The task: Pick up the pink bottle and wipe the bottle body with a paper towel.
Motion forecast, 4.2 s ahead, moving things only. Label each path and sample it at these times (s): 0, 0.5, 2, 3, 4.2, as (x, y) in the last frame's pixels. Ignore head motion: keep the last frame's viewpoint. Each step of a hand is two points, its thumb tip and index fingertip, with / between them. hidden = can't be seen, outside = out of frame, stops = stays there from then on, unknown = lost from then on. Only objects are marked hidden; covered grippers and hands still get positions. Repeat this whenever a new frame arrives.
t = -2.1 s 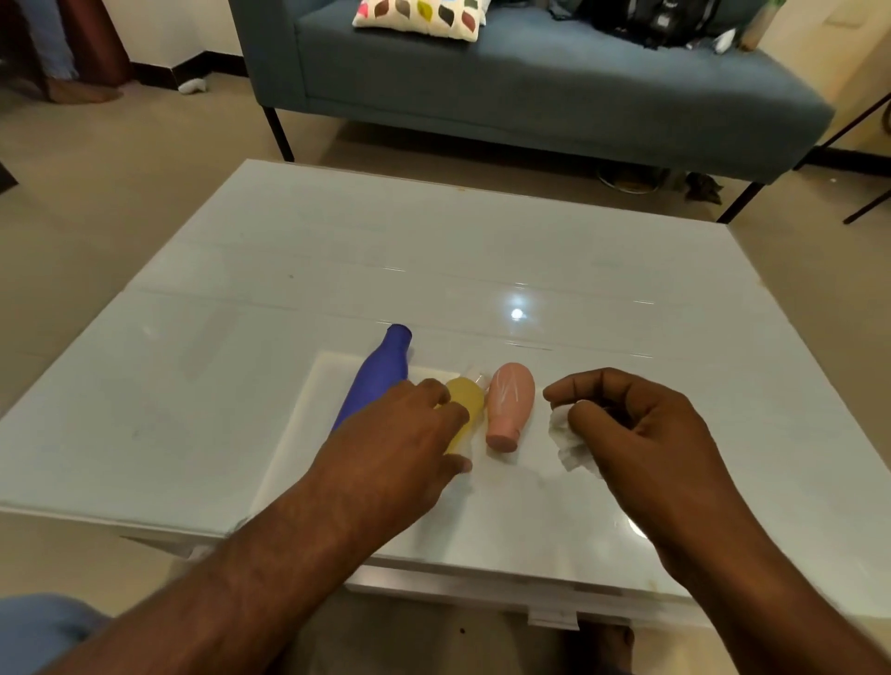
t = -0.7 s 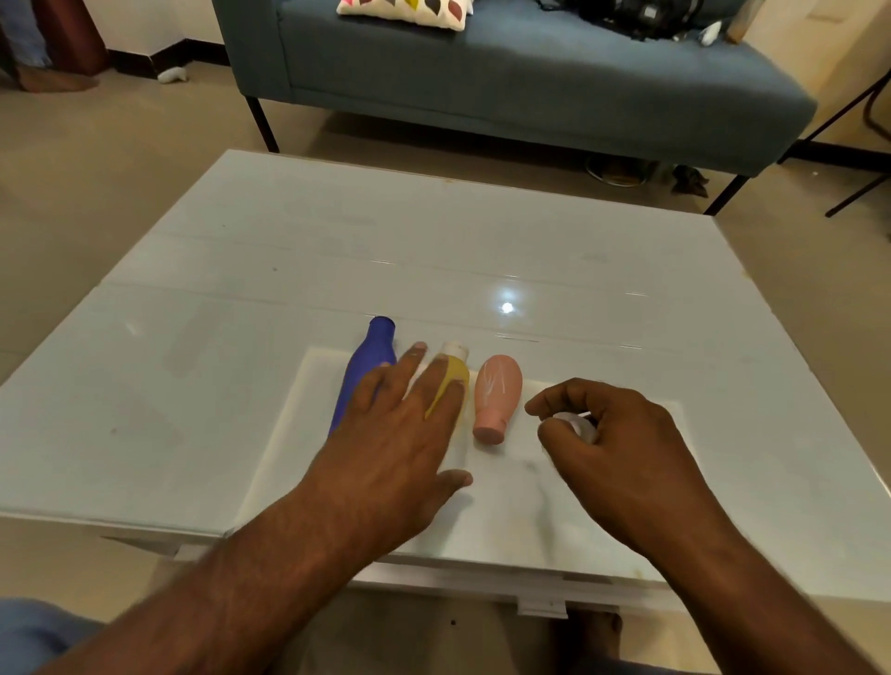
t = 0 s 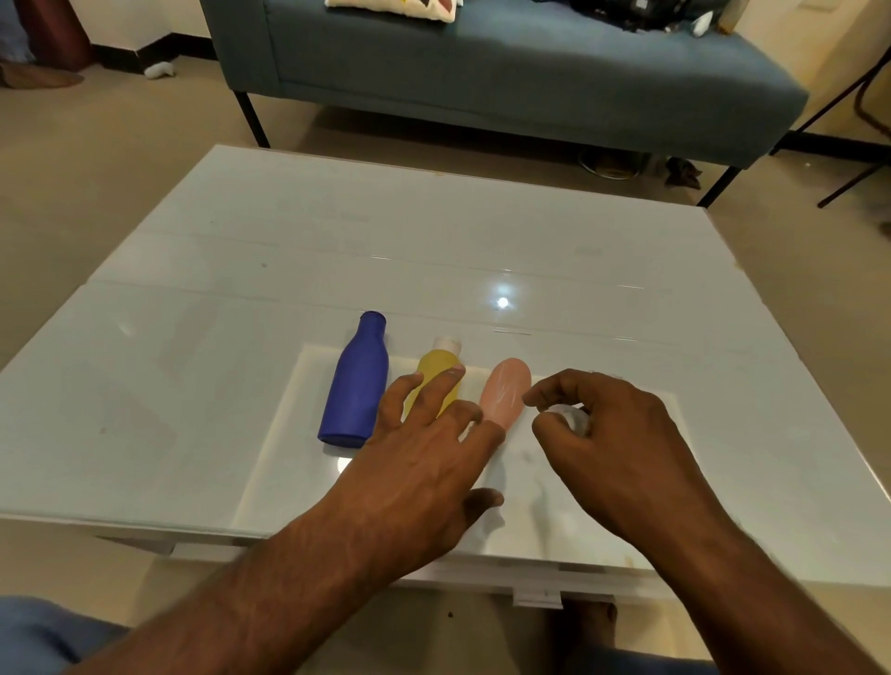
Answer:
pink bottle: (503, 397) (494, 420) (488, 410) (471, 421) (472, 461)
crumpled white paper towel: (568, 419) (577, 425) (528, 387) (451, 362) (507, 389)
left hand: (510, 486)/(505, 414) (496, 469)/(487, 435) (433, 370)/(448, 345) (438, 357)/(424, 336) (451, 392)/(476, 388)
right hand: (546, 407)/(527, 391) (566, 419)/(549, 378) (508, 387)/(493, 358) (439, 503)/(458, 345) (492, 397)/(498, 379)

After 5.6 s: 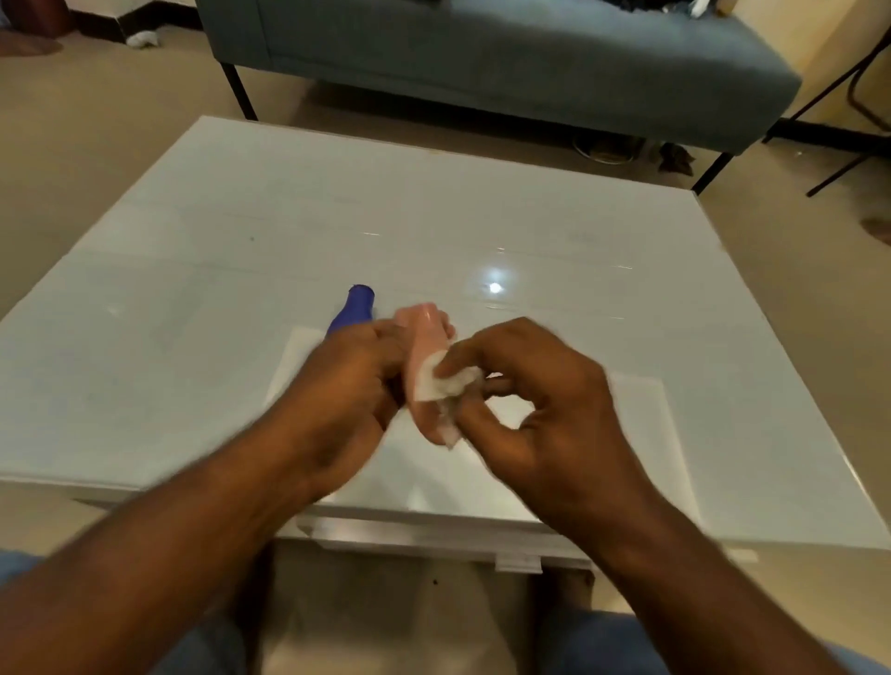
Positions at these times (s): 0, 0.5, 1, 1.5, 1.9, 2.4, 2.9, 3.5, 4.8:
pink bottle: (427, 373) (453, 404) (414, 367) (439, 386) (430, 379) (433, 383) (455, 404) (420, 359) (424, 375)
crumpled white paper towel: (445, 387) (483, 349) (421, 436) (468, 361) (458, 370) (455, 383) (472, 352) (452, 390) (460, 352)
left hand: (408, 325)/(436, 314) (433, 339)/(458, 331) (390, 317)/(398, 300) (404, 328)/(415, 315) (408, 320)/(424, 310) (415, 328)/(447, 318) (429, 341)/(452, 336) (397, 314)/(423, 305) (408, 322)/(398, 310)
right hand: (455, 392)/(450, 364) (475, 356)/(484, 321) (425, 430)/(418, 419) (467, 379)/(465, 355) (451, 393)/(461, 366) (450, 390)/(453, 370) (475, 362)/(479, 339) (453, 393)/(453, 370) (469, 364)/(475, 325)

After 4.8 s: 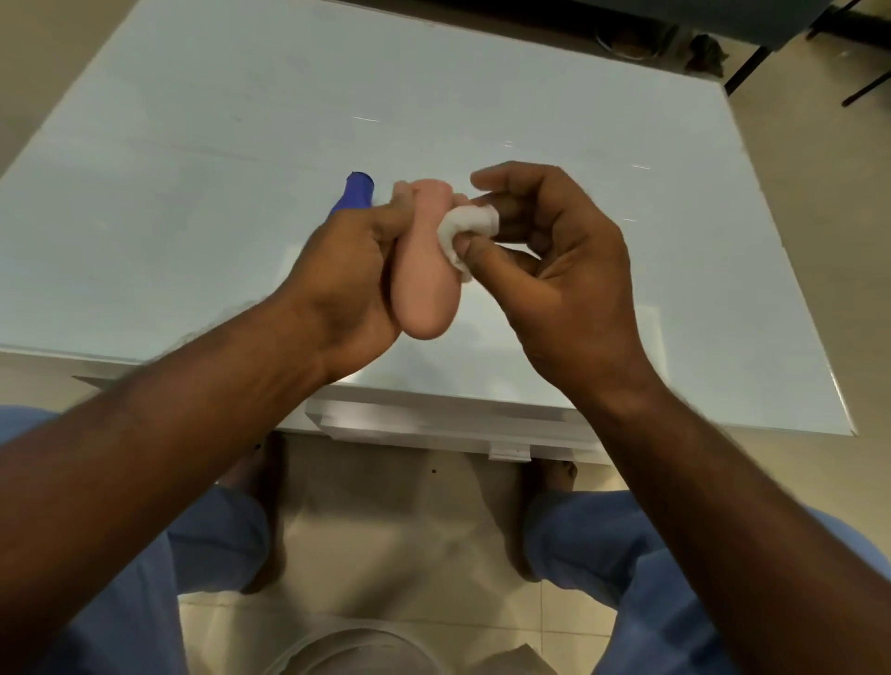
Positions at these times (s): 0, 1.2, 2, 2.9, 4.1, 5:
pink bottle: (426, 260) (438, 276) (447, 279) (445, 270) (443, 296) (458, 310)
crumpled white paper towel: (464, 228) (464, 234) (485, 227) (477, 234) (467, 264) (471, 259)
left hand: (411, 196)/(399, 195) (428, 199)/(453, 200) (430, 212)/(454, 195) (443, 200)/(464, 191) (437, 232)/(459, 223) (442, 230)/(474, 223)
right hand: (472, 240)/(480, 199) (468, 248)/(476, 225) (496, 224)/(491, 223) (496, 227)/(491, 221) (465, 266)/(469, 254) (471, 256)/(482, 254)

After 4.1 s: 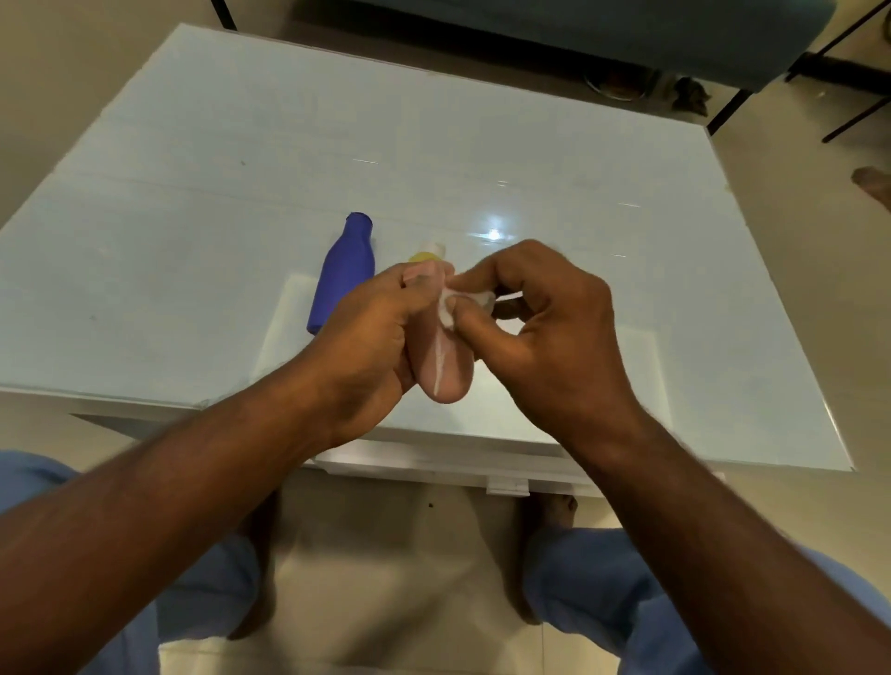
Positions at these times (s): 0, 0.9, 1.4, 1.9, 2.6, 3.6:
pink bottle: (439, 334) (454, 349) (423, 336) (417, 305) (418, 307) (424, 327)
crumpled white paper towel: (462, 305) (466, 300) (493, 265) (446, 333) (448, 344) (441, 321)
left hand: (432, 274)/(454, 263) (437, 272)/(468, 265) (404, 257)/(447, 284) (404, 251)/(434, 252) (397, 250)/(425, 249) (412, 246)/(457, 252)
right hand: (460, 306)/(464, 295) (465, 297)/(476, 295) (512, 265)/(505, 246) (440, 347)/(440, 339) (433, 362)/(430, 355) (435, 320)/(438, 309)

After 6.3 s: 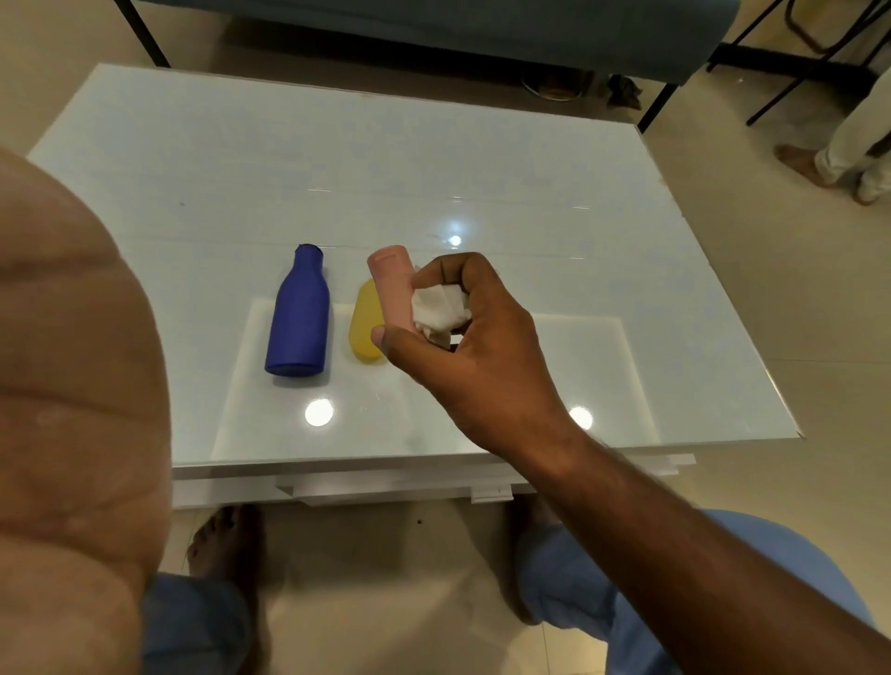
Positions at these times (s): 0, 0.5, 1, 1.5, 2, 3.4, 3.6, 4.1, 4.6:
pink bottle: (400, 306) (401, 299) (394, 298) (399, 330) (397, 336) (396, 304) (404, 283) (408, 298) (382, 305)
crumpled white paper towel: (441, 310) (444, 305) (442, 305) (454, 315) (407, 314) (423, 304) (453, 278) (450, 287) (412, 320)
right hand: (379, 330)/(419, 278) (383, 325)/(422, 278) (387, 324)/(418, 280) (415, 291)/(441, 329) (428, 305)/(392, 286) (424, 312)/(423, 288) (459, 286)/(453, 265) (456, 296)/(443, 276) (407, 328)/(399, 311)

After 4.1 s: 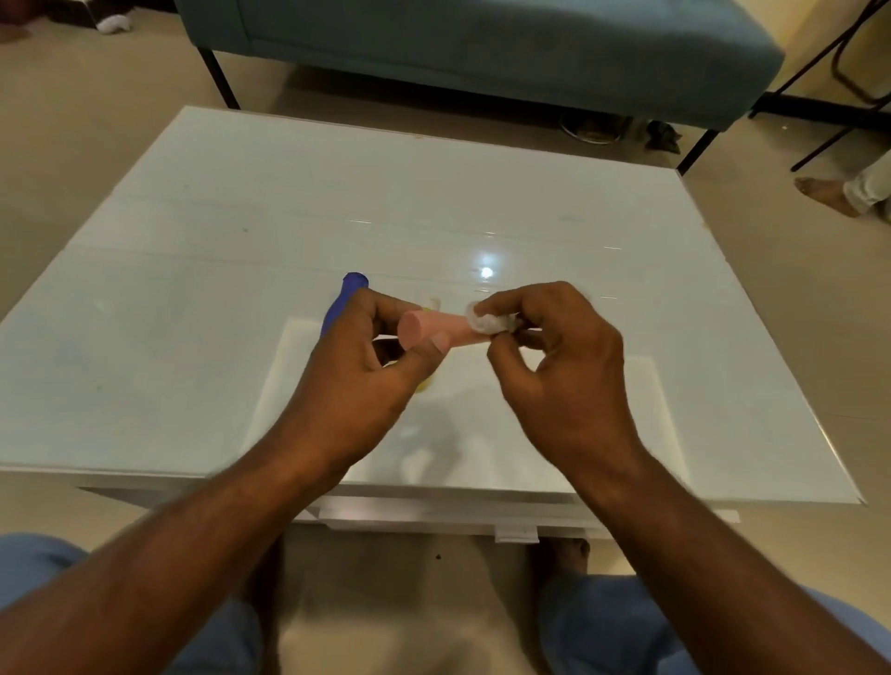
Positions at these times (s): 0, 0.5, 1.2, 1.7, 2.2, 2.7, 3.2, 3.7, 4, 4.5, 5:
pink bottle: (451, 330) (425, 335) (430, 330) (435, 336) (455, 350) (431, 346) (422, 341) (408, 342) (421, 369) stops
crumpled white paper towel: (491, 322) (454, 352) (457, 338) (460, 329) (453, 326) (445, 323) (441, 315) (450, 348) (489, 322) (512, 316) (480, 323)
left hand: (441, 327)/(417, 316) (441, 337)/(420, 322) (445, 331)/(420, 312) (444, 339)/(418, 315) (456, 360)/(436, 323) (457, 349)/(433, 323) (384, 302)/(406, 297) (377, 296)/(399, 289) (397, 310)/(408, 304) (399, 308)/(412, 298) (403, 310)/(416, 305)
right hand: (497, 330)/(485, 311) (449, 359)/(442, 342) (466, 332)/(459, 329) (472, 322)/(466, 324) (488, 334)/(476, 336) (457, 334)/(448, 334) (400, 401)/(434, 296) (444, 349)/(446, 325) (485, 330)/(472, 286) (504, 308)/(492, 309) (484, 317)/(467, 293)

